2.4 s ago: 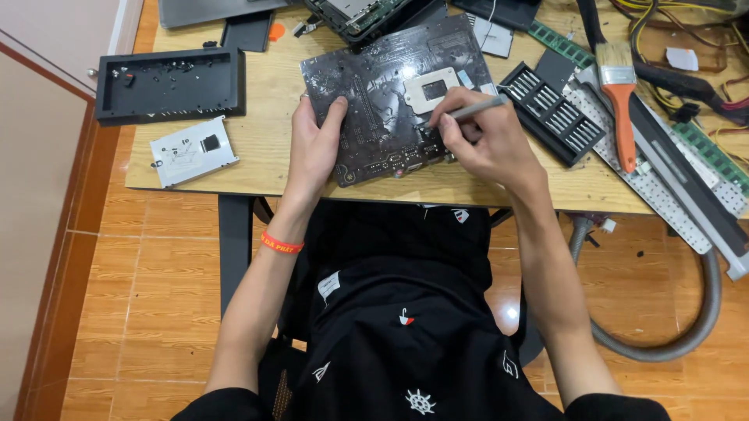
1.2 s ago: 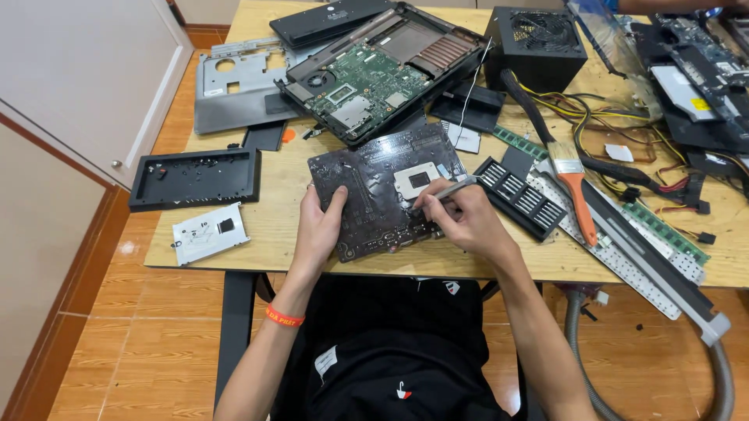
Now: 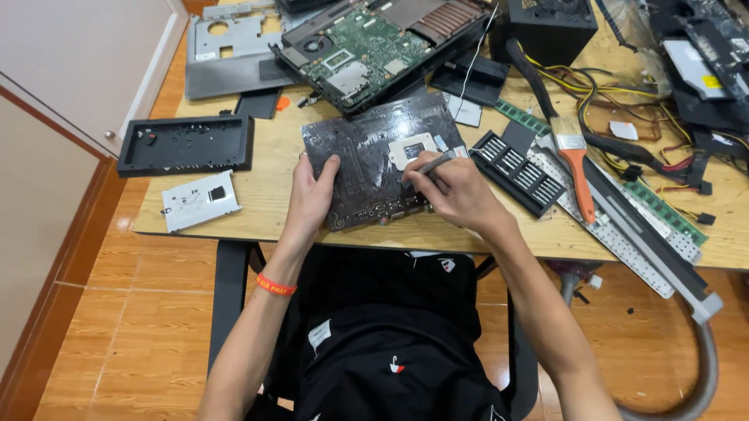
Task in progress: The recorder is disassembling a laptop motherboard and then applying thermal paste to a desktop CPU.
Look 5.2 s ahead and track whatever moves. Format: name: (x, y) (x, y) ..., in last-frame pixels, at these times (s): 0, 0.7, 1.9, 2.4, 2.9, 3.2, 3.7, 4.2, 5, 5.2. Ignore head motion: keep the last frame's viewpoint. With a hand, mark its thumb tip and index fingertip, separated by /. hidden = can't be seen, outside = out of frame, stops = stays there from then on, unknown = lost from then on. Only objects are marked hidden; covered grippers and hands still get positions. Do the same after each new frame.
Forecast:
gray precision screwdriver: (431, 166) (420, 164) (427, 157) (425, 161) (501, 129) (497, 154) (476, 160) (481, 166) (489, 172) (490, 175)
left hand: (336, 157)/(338, 151) (341, 159)/(341, 147) (339, 162)/(342, 154) (340, 161)/(342, 154) (342, 164)/(341, 156) (341, 164)/(338, 152) (342, 166)/(335, 152) (344, 167)/(337, 153) (360, 172)/(344, 155) (362, 172)/(342, 153)
right hand: (410, 175)/(407, 173) (396, 164)/(399, 167) (419, 163)/(415, 173) (418, 163)/(414, 172) (473, 131)/(457, 135) (491, 136)/(470, 134) (452, 166)/(452, 132) (446, 168)/(447, 144) (452, 187)/(456, 154) (455, 192)/(456, 156)

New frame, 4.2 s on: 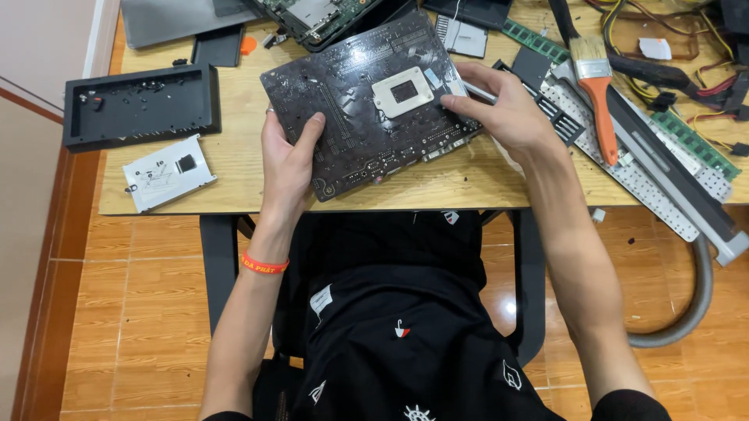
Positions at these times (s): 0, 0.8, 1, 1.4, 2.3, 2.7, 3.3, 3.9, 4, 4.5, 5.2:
gray precision screwdriver: (486, 96) (495, 105) (496, 109) (500, 112) (495, 116) (493, 116) (497, 116) (497, 114) (497, 111) (496, 111) (476, 116)
left hand: (320, 113)/(310, 96) (339, 120)/(317, 99) (341, 119)/(314, 98) (342, 122)/(314, 94) (342, 122)/(314, 89) (342, 121)/(316, 88) (346, 124)/(316, 86) (345, 122)/(314, 85) (344, 120)/(313, 86) (341, 117)/(313, 82) (345, 121)/(315, 86)
right hand: (443, 103)/(444, 70) (451, 127)/(454, 85) (455, 133)/(454, 87) (458, 133)/(456, 95) (454, 135)/(455, 103) (453, 135)/(455, 99) (453, 139)/(455, 97) (455, 136)/(452, 86) (453, 134)/(452, 82) (500, 111)/(458, 96) (413, 156)/(472, 63)

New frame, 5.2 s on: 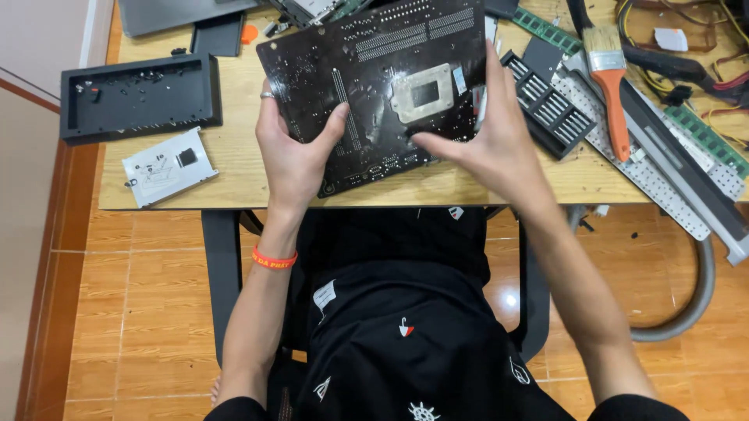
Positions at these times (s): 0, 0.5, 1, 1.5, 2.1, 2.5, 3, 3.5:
black desktop motherboard with CPU cooler: (379, 90) (379, 91) (420, 107) (388, 157) (393, 154) (385, 155) (384, 150) (388, 146)
gray precision screwdriver: (483, 99) (477, 93) (492, 100) (484, 123) (439, 103) (405, 88) (433, 112) (435, 112)
left hand: (344, 106)/(311, 68) (346, 111)/(310, 73) (366, 164)/(335, 140) (327, 176)/(347, 157) (318, 180)/(362, 143) (301, 209)/(356, 140) (351, 113)/(369, 81) (355, 112)/(377, 82)
right hand: (416, 143)/(480, 41) (406, 143)/(493, 39) (437, 147)/(497, 46) (481, 182)/(465, 130) (382, 112)/(409, 93) (394, 107)/(393, 95) (427, 142)/(402, 112) (429, 140)/(408, 113)

